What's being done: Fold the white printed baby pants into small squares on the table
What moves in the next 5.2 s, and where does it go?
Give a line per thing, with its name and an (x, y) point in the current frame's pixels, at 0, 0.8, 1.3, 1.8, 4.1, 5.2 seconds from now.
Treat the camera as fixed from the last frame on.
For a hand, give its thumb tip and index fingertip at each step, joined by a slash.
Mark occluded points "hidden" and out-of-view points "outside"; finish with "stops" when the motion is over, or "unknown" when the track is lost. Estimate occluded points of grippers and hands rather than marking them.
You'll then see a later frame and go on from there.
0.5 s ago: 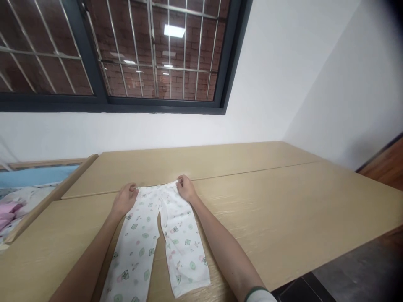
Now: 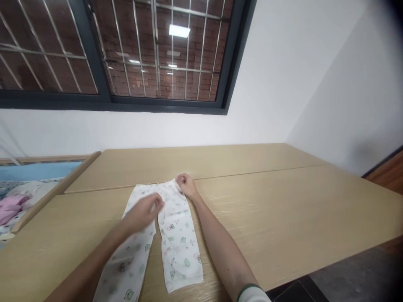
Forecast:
white printed baby pants: (159, 231) (155, 230) (146, 234) (128, 247) (129, 255) (139, 219)
left hand: (161, 204)/(160, 207) (197, 270)/(196, 279) unknown
right hand: (177, 179)/(178, 178) (175, 184)/(176, 179) (168, 175)/(172, 173) (138, 183)/(137, 179) outside (129, 224)/(125, 207)

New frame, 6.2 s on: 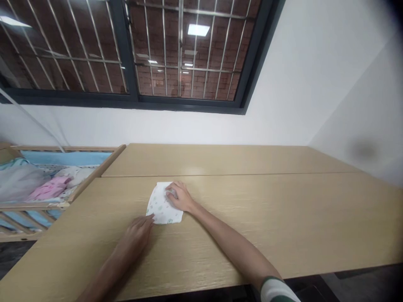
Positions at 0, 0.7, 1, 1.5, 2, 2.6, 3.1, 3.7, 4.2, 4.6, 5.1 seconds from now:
white printed baby pants: (164, 204) (168, 194) (170, 193) (167, 194) (170, 194) (172, 195) (172, 194) (173, 195) (172, 194) (172, 195) (173, 199)
left hand: (149, 223)/(155, 220) (156, 195)/(160, 193) (164, 196)/(163, 196) (164, 195)/(160, 182) (172, 205)/(166, 188) (168, 204)/(169, 190) (162, 194)/(165, 192) (168, 203)/(165, 194) (182, 225)/(182, 218) (182, 225)/(183, 207) (164, 199)/(159, 206)
right hand: (166, 193)/(164, 189) (180, 193)/(178, 196) (181, 189)/(181, 188) (177, 193)/(177, 181) (172, 200)/(173, 186) (181, 205)/(176, 188) (176, 198)/(179, 186) (183, 190)/(190, 183) (171, 210)/(162, 199) (176, 192)/(172, 182) (179, 198)/(177, 185)

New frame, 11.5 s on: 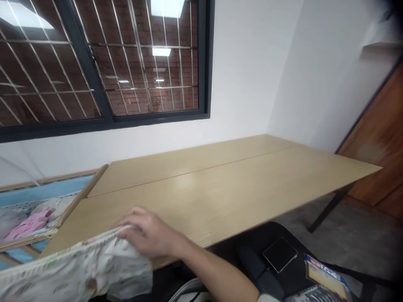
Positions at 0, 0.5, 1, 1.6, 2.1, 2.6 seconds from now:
white printed baby pants: (82, 270) (160, 222) (165, 221) (165, 216) (164, 215) (163, 212)
right hand: (119, 235)/(111, 232) (172, 177)/(170, 176) (180, 184)/(176, 184) (179, 178)/(177, 178) (177, 179)/(178, 176) (176, 178)/(178, 174)

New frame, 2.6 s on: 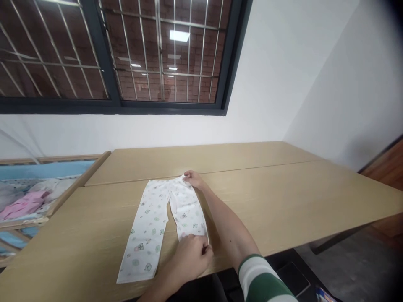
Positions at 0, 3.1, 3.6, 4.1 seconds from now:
white printed baby pants: (165, 218) (159, 227) stops
left hand: (206, 247)/(206, 259) (155, 281)/(159, 266) (145, 287)/(153, 277) (144, 241)/(142, 235)
right hand: (183, 179)/(185, 174) (159, 187)/(154, 178) (170, 294)/(159, 269) (164, 224)/(169, 227)

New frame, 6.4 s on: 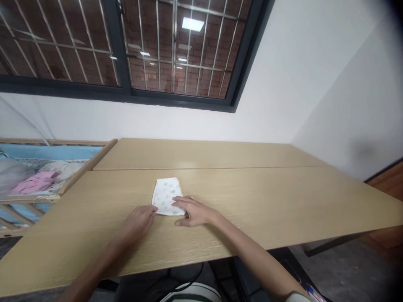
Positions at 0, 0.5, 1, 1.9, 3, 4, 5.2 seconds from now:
white printed baby pants: (167, 197) (168, 187) (168, 186) (166, 184) (168, 186) (168, 190) (168, 186)
left hand: (152, 212)/(157, 212) (160, 189)/(159, 189) (158, 185)/(156, 186) (168, 193)/(163, 180) (170, 195)/(168, 183) (167, 183)/(164, 186) (176, 204)/(179, 196)
right hand: (176, 221)/(171, 205) (176, 183)/(177, 184) (177, 178)/(180, 177) (166, 188)/(168, 177) (178, 184)/(180, 174) (175, 177)/(176, 172) (173, 182)/(171, 174)

